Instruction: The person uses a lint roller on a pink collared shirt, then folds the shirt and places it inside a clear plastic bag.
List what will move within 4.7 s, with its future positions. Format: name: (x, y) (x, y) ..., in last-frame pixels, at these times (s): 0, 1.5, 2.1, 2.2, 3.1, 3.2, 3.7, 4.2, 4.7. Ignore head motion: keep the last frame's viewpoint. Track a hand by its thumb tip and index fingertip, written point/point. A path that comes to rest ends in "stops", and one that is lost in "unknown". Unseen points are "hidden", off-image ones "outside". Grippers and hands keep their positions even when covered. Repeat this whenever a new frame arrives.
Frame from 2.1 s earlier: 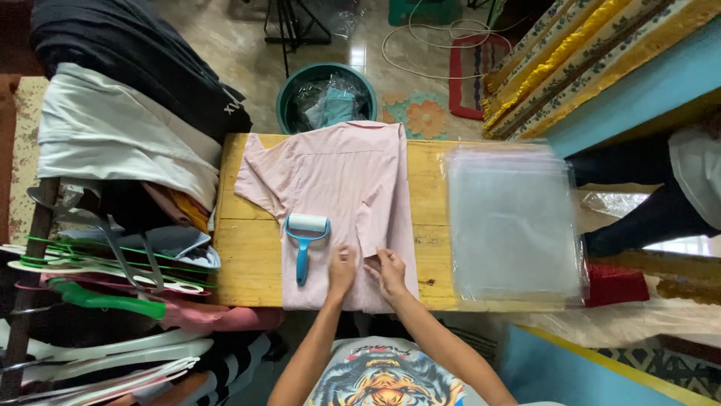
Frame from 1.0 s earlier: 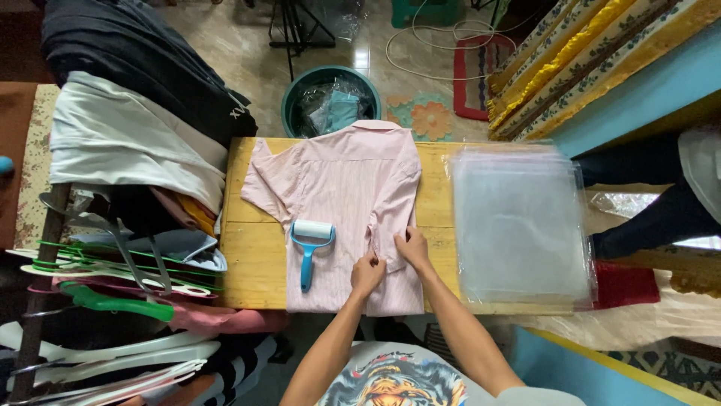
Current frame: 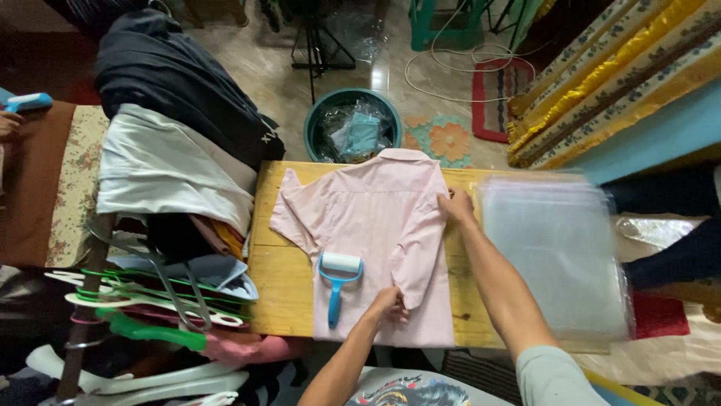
left hand: (404, 297)/(405, 299) (389, 259)/(388, 270) (400, 282)/(390, 279) (402, 281)/(395, 282) (430, 178)/(440, 177) (437, 166)/(451, 161) (437, 161)/(436, 165) (441, 166)/(445, 155) (421, 285)/(430, 265)
right hand: (438, 195)/(442, 190) (426, 237)/(431, 202) (446, 261)/(452, 256) (440, 264)/(444, 260) (433, 290)/(437, 288) (428, 288)/(435, 295) (441, 282)/(434, 288) (430, 279)/(425, 286) (441, 285)/(443, 292)

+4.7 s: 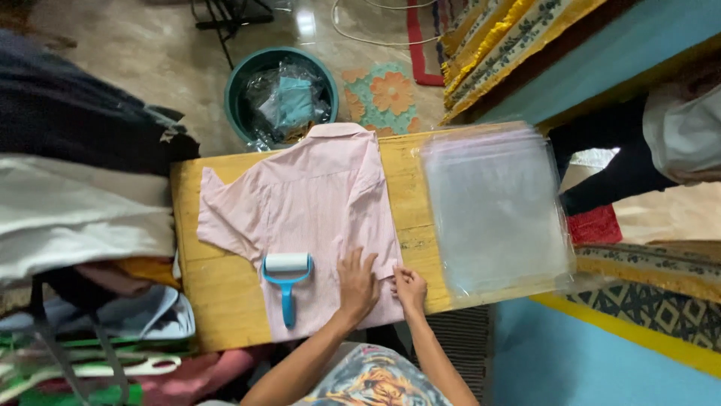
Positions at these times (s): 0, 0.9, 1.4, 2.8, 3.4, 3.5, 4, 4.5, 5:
left hand: (372, 275)/(377, 255) (324, 261)/(325, 260) (323, 252)/(326, 251) (351, 259)/(342, 237) (366, 206)/(378, 192) (369, 210)/(386, 193) (382, 204)/(384, 199) (365, 196)/(370, 173) (297, 303)/(264, 292)
right hand: (393, 267)/(397, 271) (389, 267)/(393, 263) (368, 218)/(364, 205) (353, 161)/(346, 149) (387, 268)/(390, 260) (380, 265)/(389, 259) (389, 265)/(394, 263) (378, 269)/(385, 246) (367, 268)/(381, 242)

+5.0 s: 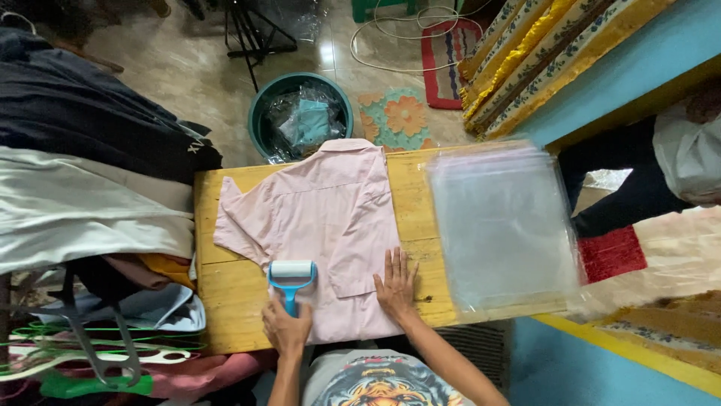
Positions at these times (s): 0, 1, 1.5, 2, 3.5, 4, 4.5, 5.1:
pink collared shirt: (327, 237) (327, 237) (327, 237) (327, 237) (327, 237) (341, 247) stops
blue lint roller: (291, 284) (383, 166) (305, 282) (344, 247) (507, 240) stops
left hand: (305, 305)/(275, 293) (390, 181)/(379, 178) (299, 295)/(296, 297) (348, 275)/(348, 267) (317, 292)/(301, 276) (260, 272)/(239, 263) (237, 286)/(228, 288) (257, 255)/(248, 242)
right hand: (373, 275)/(388, 249) (372, 283)/(386, 256) (369, 281)/(383, 255) (352, 285)/(358, 269) (351, 252)/(361, 226) (363, 268)/(373, 243) (364, 261)/(373, 235) (364, 263)/(374, 237)

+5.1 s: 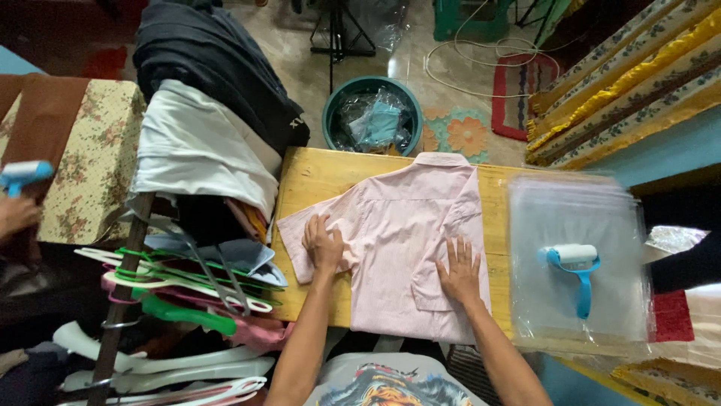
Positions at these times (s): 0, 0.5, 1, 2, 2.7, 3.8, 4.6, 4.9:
pink collared shirt: (411, 245) (410, 242) (418, 244) (425, 248) (422, 246) (444, 247) stops
left hand: (335, 231)/(329, 216) (358, 205)/(346, 192) (375, 209)/(374, 203) (392, 209)/(388, 209) (393, 240)/(368, 220) (454, 212)/(448, 222) (398, 221)/(401, 217) (379, 222)/(381, 220)
right hand: (434, 260)/(447, 238) (439, 224)/(435, 216) (402, 186)/(395, 175) (416, 188)/(415, 161) (410, 195)/(398, 175) (435, 254)/(461, 224) (449, 201)/(456, 184) (422, 184)/(426, 180)

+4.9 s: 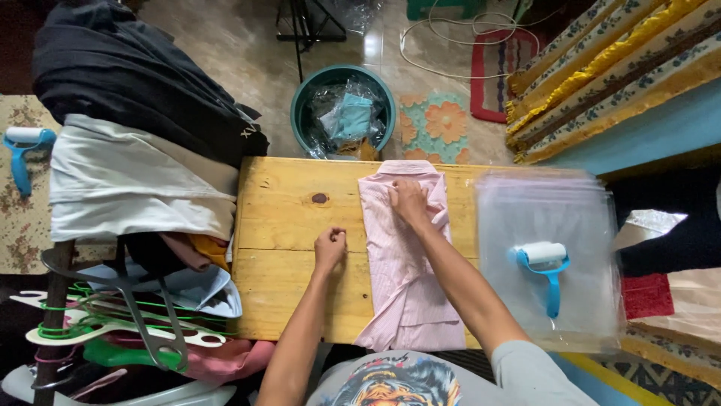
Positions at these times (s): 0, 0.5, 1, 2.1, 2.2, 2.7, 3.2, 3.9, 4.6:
left hand: (345, 235)/(347, 232) (341, 231)/(345, 228) (357, 183)/(371, 172) (370, 178)/(370, 177) (369, 177)/(368, 177) (359, 183)/(357, 174) (384, 209)/(387, 200) (418, 235)/(408, 223) (409, 246)/(408, 213)
right hand: (389, 191)/(393, 185) (400, 188)/(401, 187) (390, 197)/(394, 196) (399, 183)/(410, 187) (400, 181)/(411, 184) (412, 196)/(418, 185) (435, 214)/(455, 199) (450, 240)/(452, 228) (418, 221)/(404, 205)

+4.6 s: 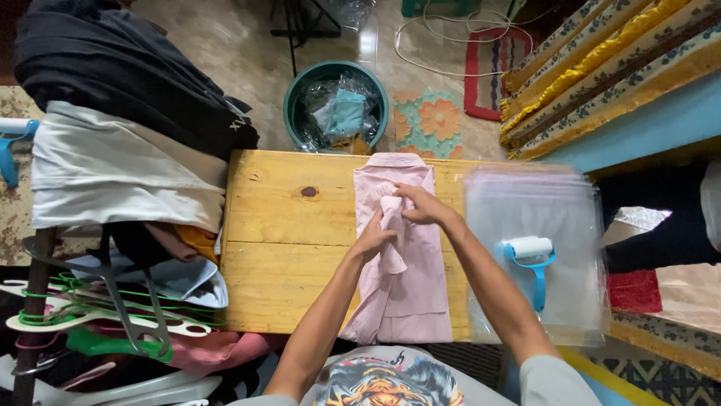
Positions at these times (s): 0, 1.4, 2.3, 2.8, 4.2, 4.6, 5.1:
pink collared shirt: (401, 248) (398, 252) (398, 239) (397, 245) (399, 270) (397, 275) (391, 278)
left hand: (397, 238)/(396, 205) (429, 247)/(411, 208) (390, 245)/(381, 207) (372, 301)/(358, 280) (396, 371)/(392, 356) (370, 343)/(360, 338) (354, 349)/(353, 349)
right hand: (406, 214)/(392, 197) (394, 265)/(420, 241) (422, 221)/(432, 210) (415, 288)/(415, 282) (405, 334)/(405, 335) (392, 351)/(392, 340) (389, 360)/(390, 343)

